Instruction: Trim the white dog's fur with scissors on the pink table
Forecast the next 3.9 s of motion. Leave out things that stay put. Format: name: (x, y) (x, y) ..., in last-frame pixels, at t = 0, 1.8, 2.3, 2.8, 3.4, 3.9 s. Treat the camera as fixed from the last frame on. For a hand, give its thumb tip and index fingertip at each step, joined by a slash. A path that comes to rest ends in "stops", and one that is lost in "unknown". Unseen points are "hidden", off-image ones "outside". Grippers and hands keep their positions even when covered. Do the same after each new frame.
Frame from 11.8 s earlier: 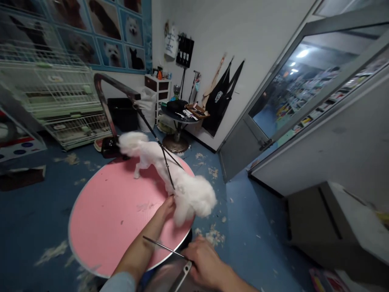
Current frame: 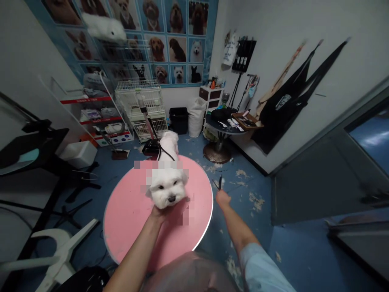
grooming scissors: (217, 187) hidden (215, 211) (199, 207) (194, 211) (210, 255)
metal grooming comb: (220, 182) hidden (211, 232) (196, 242) (192, 240) (194, 207)

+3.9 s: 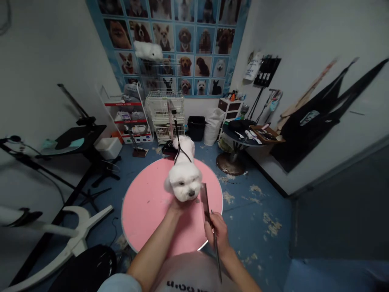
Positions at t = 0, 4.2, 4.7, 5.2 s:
grooming scissors: (216, 250) (186, 207) (187, 204) (193, 208)
metal grooming comb: (205, 203) (195, 236) (195, 233) (194, 228)
right hand: (207, 219)/(201, 218) (194, 229)/(192, 225) (195, 224)/(191, 222) (202, 222)/(194, 219)

